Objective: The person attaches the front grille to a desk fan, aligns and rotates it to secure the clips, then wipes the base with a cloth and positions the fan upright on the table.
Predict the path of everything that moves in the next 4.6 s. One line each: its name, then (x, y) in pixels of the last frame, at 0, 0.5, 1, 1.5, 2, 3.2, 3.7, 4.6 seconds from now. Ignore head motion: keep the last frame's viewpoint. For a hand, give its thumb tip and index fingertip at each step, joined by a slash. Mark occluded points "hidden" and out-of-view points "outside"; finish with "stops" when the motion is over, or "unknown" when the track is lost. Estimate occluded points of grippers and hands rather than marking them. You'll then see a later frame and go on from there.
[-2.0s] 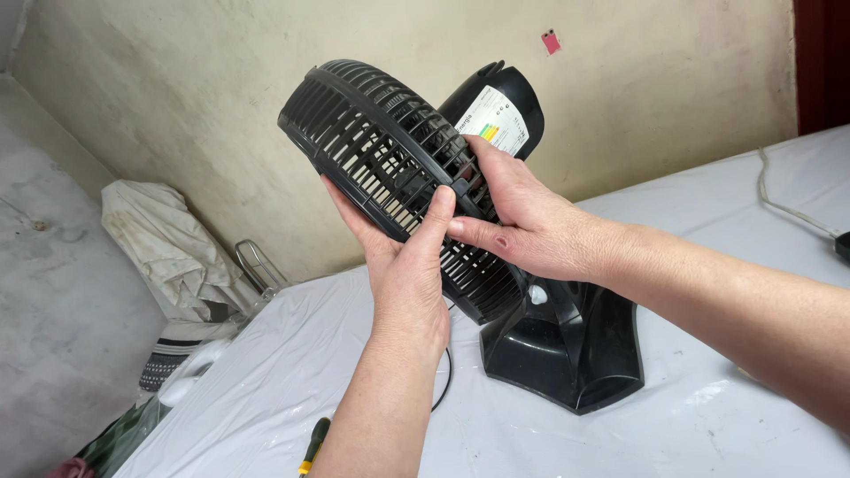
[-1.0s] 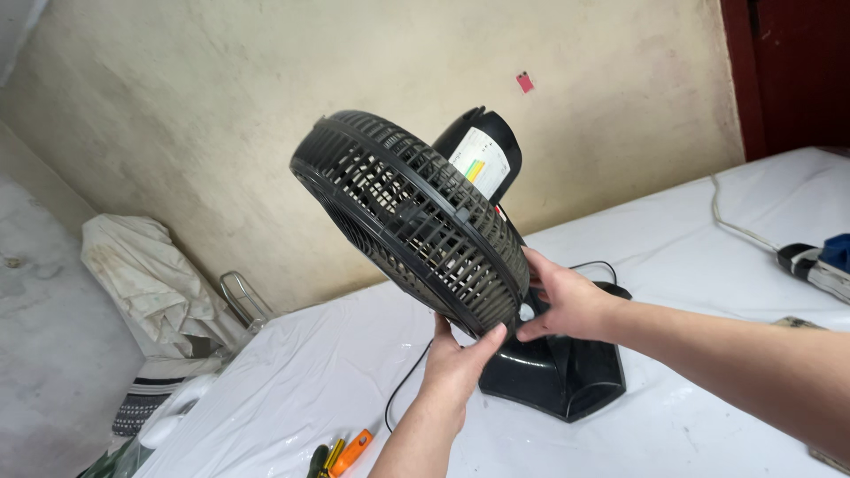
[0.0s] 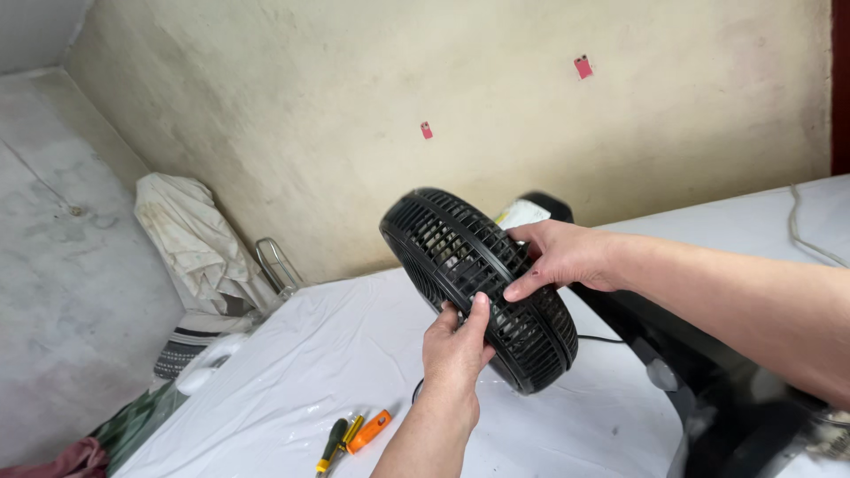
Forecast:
black desk fan: (538, 292) (532, 315) (524, 316) (524, 317) (512, 313) stops
left hand: (480, 293)/(471, 296) (479, 317)/(432, 303) (489, 309)/(423, 306) (499, 315)/(415, 310) (493, 312)/(412, 309) (491, 313)/(412, 312) (491, 309)/(413, 309) (497, 325)/(416, 312)
right hand: (507, 297)/(494, 254) (535, 294)/(497, 268) (528, 296)/(505, 272) (528, 334)/(499, 278) (514, 341)/(495, 279) (505, 371)/(496, 270) (506, 372)/(495, 270) (510, 379)/(500, 275)

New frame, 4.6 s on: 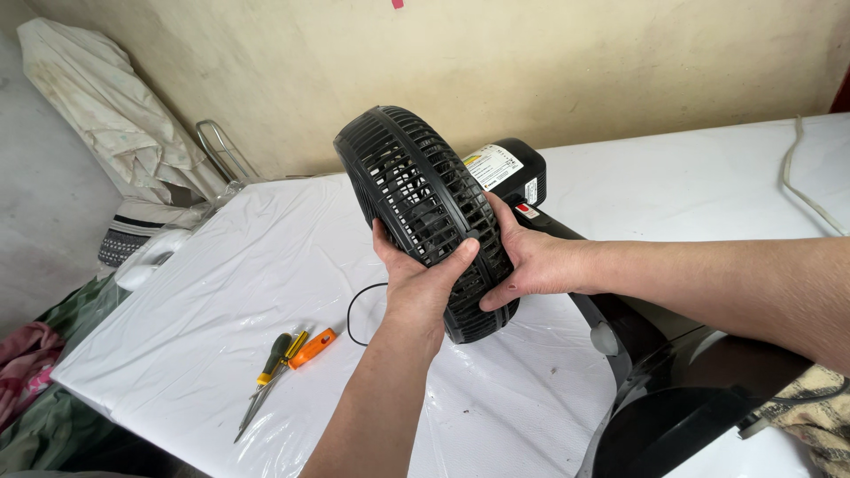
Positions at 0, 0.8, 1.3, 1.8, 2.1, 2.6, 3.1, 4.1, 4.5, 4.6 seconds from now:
black desk fan: (489, 236) (493, 237) (505, 234) (504, 236) (501, 244) (484, 259) (483, 248) (467, 261) (453, 259) (450, 259)
left hand: (473, 248)/(377, 222) (439, 218)/(379, 220) (413, 309)/(442, 341) (408, 342)/(464, 357) (382, 334)/(450, 329) (350, 328)/(411, 331) (357, 290)/(419, 314) (403, 287)/(427, 284) (396, 271)/(439, 268) (394, 269)/(443, 265)
right hand: (479, 308)/(481, 188) (469, 233)/(488, 185) (422, 230)/(504, 122) (461, 166)/(520, 101) (489, 123)/(511, 126) (495, 119)/(522, 171) (475, 160)/(453, 117) (479, 273)/(393, 187) (472, 278)/(397, 184) (463, 283)/(383, 182)

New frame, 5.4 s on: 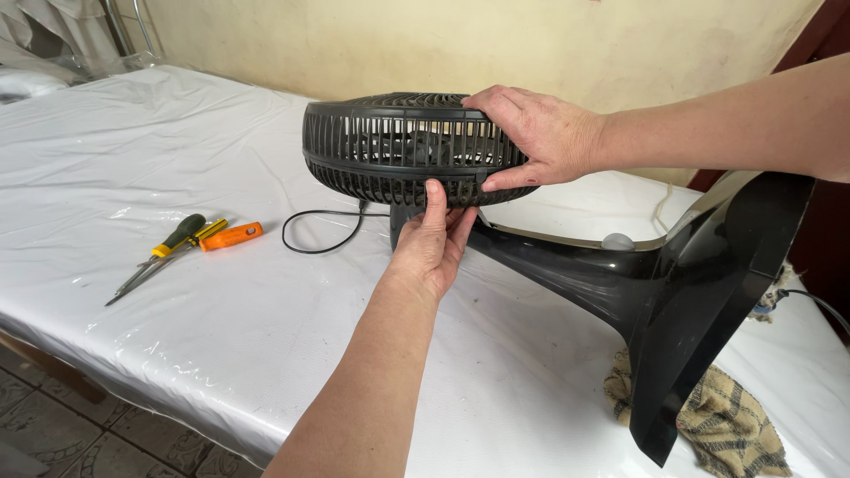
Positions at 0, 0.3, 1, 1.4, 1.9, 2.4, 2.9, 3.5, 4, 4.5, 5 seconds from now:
left hand: (436, 179)/(459, 202) (437, 176)/(461, 200) (428, 172)/(455, 195) (441, 188)/(409, 204) (454, 187)/(380, 185) (457, 185)/(378, 185) (374, 177)/(374, 192) (365, 169)/(384, 182) (395, 184)/(369, 199) (400, 179)/(367, 199) (367, 179)/(354, 190)
right hand: (488, 189)/(471, 104) (487, 174)/(465, 106) (487, 192)/(466, 109) (504, 200)/(462, 109) (508, 221)/(458, 107) (501, 213)/(458, 109) (507, 216)/(450, 103) (479, 219)/(454, 102) (457, 224)/(434, 114) (447, 215)/(433, 104) (471, 230)/(418, 110)

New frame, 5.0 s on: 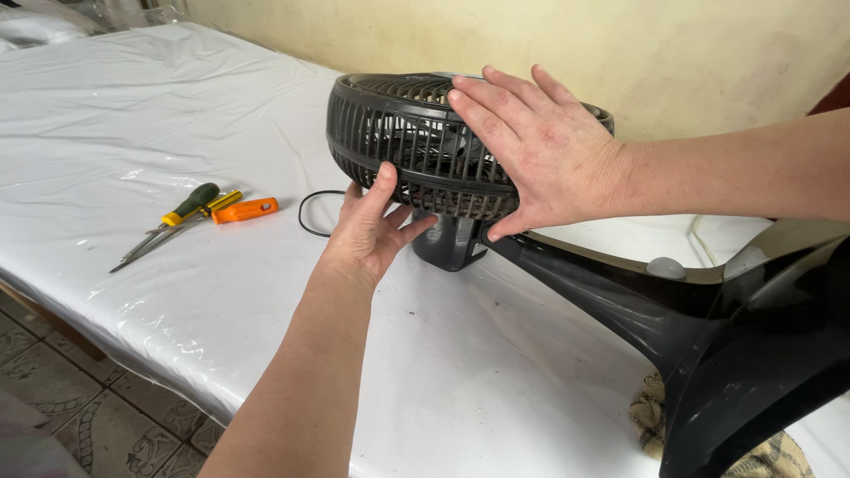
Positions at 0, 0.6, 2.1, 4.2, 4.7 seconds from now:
black desk fan: (511, 206) (511, 197) (502, 189) (499, 188) (496, 184)
left hand: (393, 166)/(374, 176) (442, 179)/(411, 170) (491, 187)/(455, 178) (497, 178)/(457, 188) (462, 148)/(437, 159)
right hand: (498, 230)/(458, 95) (559, 222)/(483, 100) (510, 193)/(500, 97) (520, 180)/(496, 119) (537, 205)/(485, 105)

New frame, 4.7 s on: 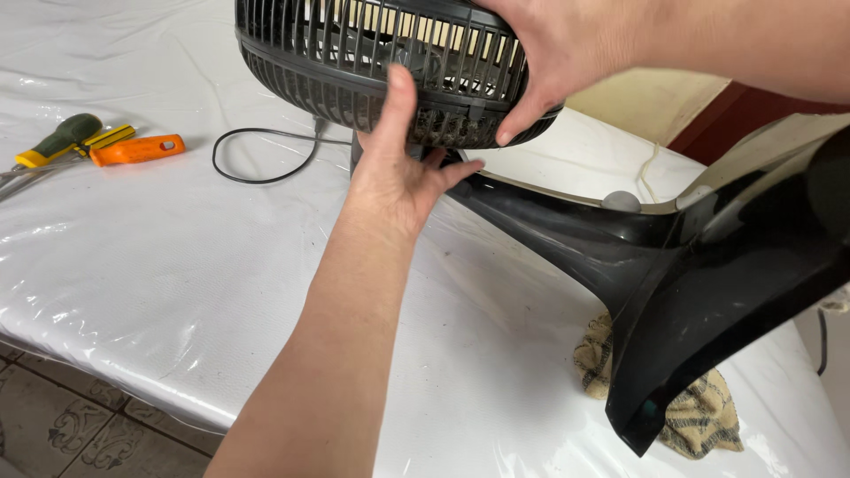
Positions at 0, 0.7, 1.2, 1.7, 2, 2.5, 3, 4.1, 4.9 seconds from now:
black desk fan: (458, 119) (457, 132) (475, 119) (493, 162) (502, 151) (532, 101) outside outside outside
left hand: (416, 67)/(389, 88) (409, 46)/(420, 65) (401, 54)/(422, 85) (358, 38)/(361, 80) (348, 66)/(368, 110) (328, 30)/(378, 66) unknown
right hand: (506, 146)/(447, 12) (477, 169)/(446, 10) (479, 141)/outside (583, 38)/(576, 104) (598, 7)/(556, 82) outside outside (541, 210)/(547, 168) outside

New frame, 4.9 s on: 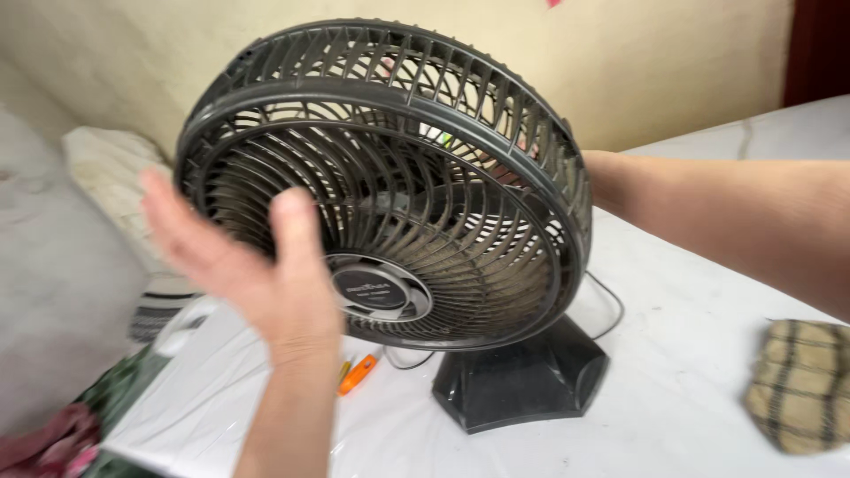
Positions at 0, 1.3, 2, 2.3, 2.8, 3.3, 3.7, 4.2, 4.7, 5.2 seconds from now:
black desk fan: (425, 226) (436, 239) (454, 218) (458, 217) (439, 241) (435, 253) (420, 248) (435, 233) (429, 238) (442, 228)
left hand: (306, 197)/(162, 189) (298, 66)/(305, 75) outside outside (284, 63)/(280, 83) (245, 112)/(291, 119) (310, 247)/(259, 212) (494, 221)/(315, 197) (464, 300)/(310, 255) (523, 339)/(448, 315)
right hand: (494, 141)/(468, 157) (484, 203)/(471, 204) (485, 214)/(473, 212) (477, 218)/(464, 215) (470, 219)/(448, 209) (466, 223)/(449, 209) (469, 208)/(455, 207) (469, 221)/(460, 225) (465, 236)/(455, 231) (610, 270)/(610, 263)

